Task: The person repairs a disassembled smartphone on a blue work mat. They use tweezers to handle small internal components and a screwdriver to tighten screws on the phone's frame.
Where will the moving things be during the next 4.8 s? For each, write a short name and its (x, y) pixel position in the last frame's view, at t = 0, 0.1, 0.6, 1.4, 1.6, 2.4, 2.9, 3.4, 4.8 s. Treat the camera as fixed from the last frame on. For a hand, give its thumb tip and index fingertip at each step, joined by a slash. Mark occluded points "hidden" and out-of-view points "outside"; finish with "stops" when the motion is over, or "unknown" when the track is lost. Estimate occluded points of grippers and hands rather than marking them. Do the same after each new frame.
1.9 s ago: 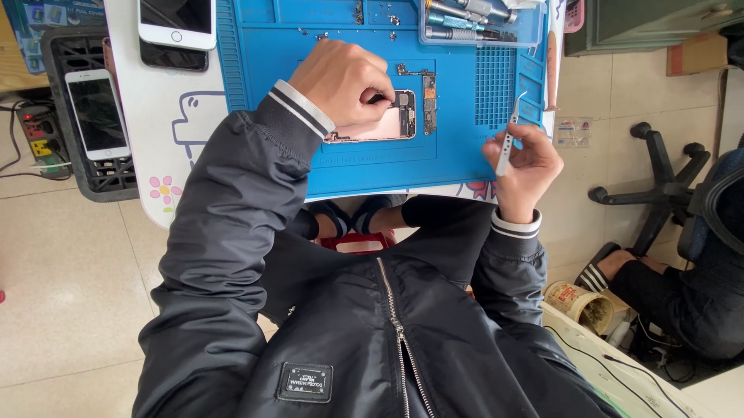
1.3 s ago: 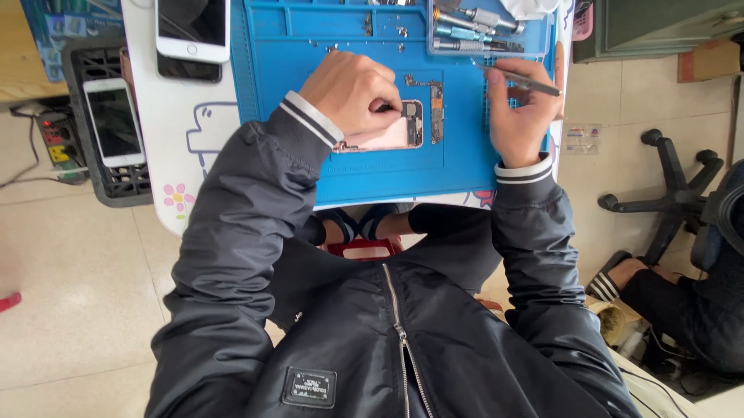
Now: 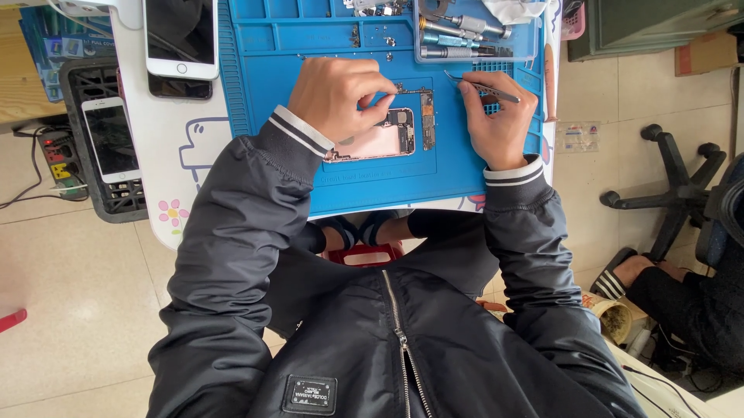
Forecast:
curved metal tweezers: (485, 88) (481, 103) (460, 104) (459, 108) (454, 109) (449, 109) (449, 108) (447, 109) (432, 113)
left hand: (391, 89)/(389, 102) (394, 96)/(398, 95) (400, 98)/(396, 112) (405, 91)/(396, 94) (405, 89)/(398, 91) (404, 87)/(396, 93) (404, 89)/(396, 95) (402, 91)/(394, 98) (391, 107)/(383, 112)
right hand: (464, 81)/(462, 78) (448, 95)/(446, 96) (426, 109)/(425, 108) (439, 113)/(431, 101) (438, 113)/(430, 107) (431, 110)/(426, 102) (429, 111)/(424, 105) (427, 111)/(423, 108) (412, 120)/(408, 118)

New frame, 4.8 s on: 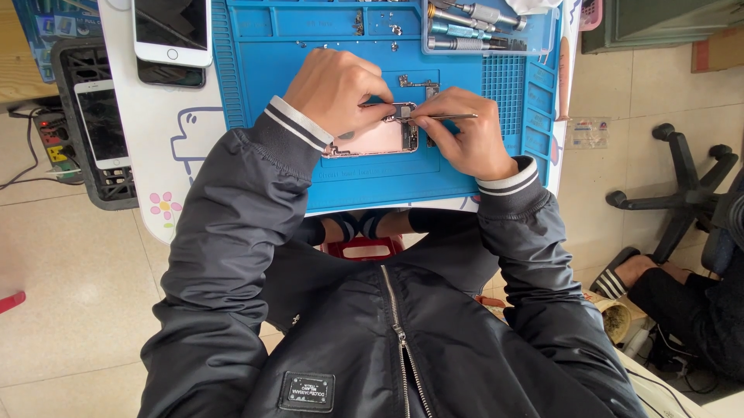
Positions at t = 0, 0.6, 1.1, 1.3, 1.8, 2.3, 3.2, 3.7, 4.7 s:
curved metal tweezers: (439, 117) (440, 114) (453, 111) (492, 108) (487, 125) (492, 119) stops
silver precision screwdriver: (484, 14) (484, 14) (484, 14) (484, 14) (484, 14) (484, 14) (512, 62) (428, 107) (418, 105)
right hand: (418, 117)/(413, 115) (420, 113)/(414, 113) (430, 110)/(422, 108) (481, 96)/(472, 93) (471, 148)/(490, 111) (511, 0)/outside (513, 64)/(504, 53) (418, 115)/(412, 101) (410, 113)/(412, 100)

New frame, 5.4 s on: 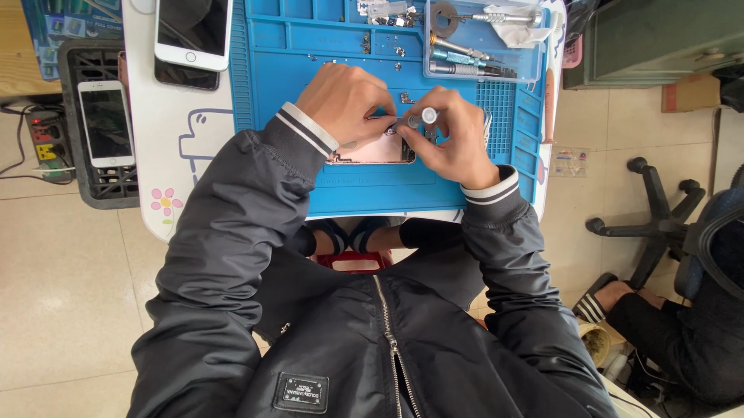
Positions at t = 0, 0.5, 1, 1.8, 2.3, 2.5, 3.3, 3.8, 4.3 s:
silver precision screwdriver: (420, 118) (408, 123) (401, 122) (401, 121) (400, 123) (400, 121) (485, 42) (487, 30) (487, 30)
left hand: (389, 110)/(386, 121) (392, 111)/(388, 119) (392, 113)/(387, 119) (392, 111)/(388, 118) (392, 111)/(377, 120) (391, 111)/(385, 120) (401, 114)/(392, 116) (341, 189)/(333, 187) (270, 283)/(266, 291)
right hand: (399, 126)/(417, 113) (417, 101)/(408, 109) (403, 104)/(398, 89) (403, 112)/(398, 98) (406, 106)/(394, 101) (407, 107)/(399, 99) (506, 47)/(497, 39) (516, 86)/(517, 59) (458, 262)/(461, 254)

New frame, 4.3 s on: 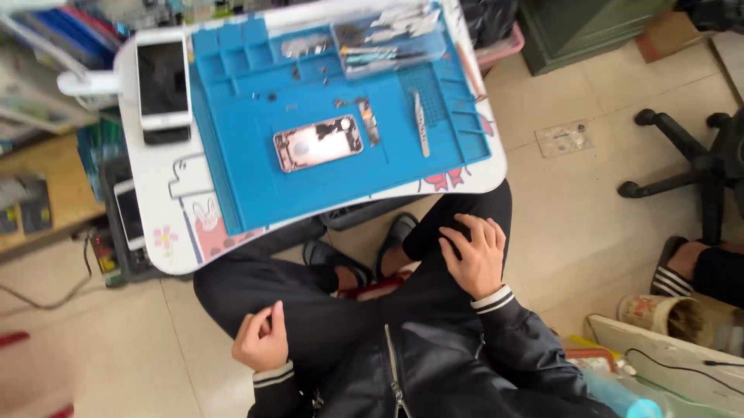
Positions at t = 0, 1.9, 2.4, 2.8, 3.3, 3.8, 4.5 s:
red plastic stool: (378, 287) (378, 287) (378, 287) (378, 287) (390, 287) (377, 269) (364, 267)
right hand: (441, 232)/(441, 224) (455, 299)/(453, 285) (459, 305)/(455, 291) (463, 303)/(459, 290) (450, 297)/(447, 287) (446, 250)/(447, 244) (461, 250)/(460, 250)

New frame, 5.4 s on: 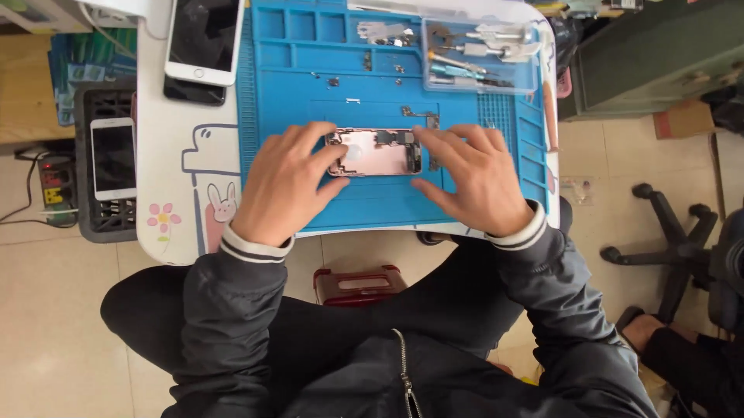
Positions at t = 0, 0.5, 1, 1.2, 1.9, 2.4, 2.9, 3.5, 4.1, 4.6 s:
pink phone frame: (374, 152) (371, 154) (372, 147) (381, 127) (370, 145) (387, 171) (388, 166) (395, 164) (393, 162) (383, 165)
left hand: (337, 179)/(342, 154) (337, 180)/(346, 146) (350, 165)/(340, 119) (380, 166)/(348, 98) (379, 167)/(344, 96) (377, 167)/(374, 113) (378, 160)/(378, 113) (388, 160)/(389, 117) (381, 147)/(389, 122) (370, 150)/(372, 129)
right hand: (419, 174)/(420, 131) (387, 169)/(383, 126) (402, 149)/(394, 147) (388, 148)/(404, 143) (386, 160)/(395, 93) (394, 127)/(385, 126) (399, 130)/(390, 134) (405, 132)/(398, 140) (405, 120)/(399, 121) (388, 123)/(382, 117)

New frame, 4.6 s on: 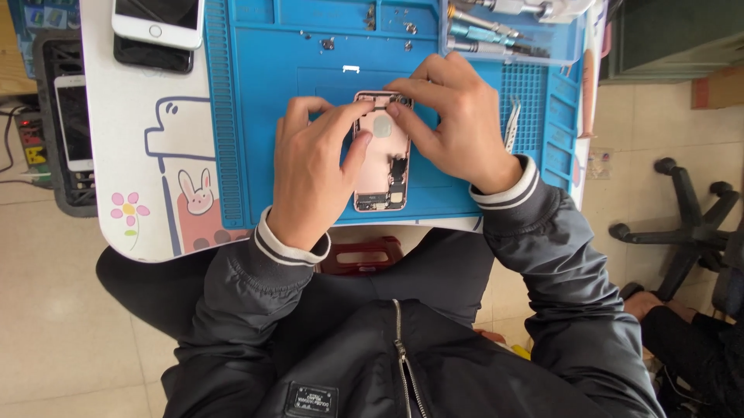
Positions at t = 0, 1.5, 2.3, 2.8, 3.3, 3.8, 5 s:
pink phone frame: (382, 151) (381, 148) (384, 132) stops
phone logic board: hidden (454, 118) (405, 133) (402, 131) (401, 131) (401, 126) (398, 125)
left hand: (367, 132)/(370, 105) (372, 158)/(374, 130) (382, 197)/(383, 153) (382, 200)/(376, 165) (382, 200)/(379, 165) (382, 197)/(381, 170) (388, 203)/(384, 139)
right hand: (391, 100)/(384, 91) (438, 142)/(461, 88) (404, 116)/(419, 92) (400, 112)/(413, 88) (401, 111)/(410, 90) (393, 135)/(406, 88) (391, 130)/(404, 82)

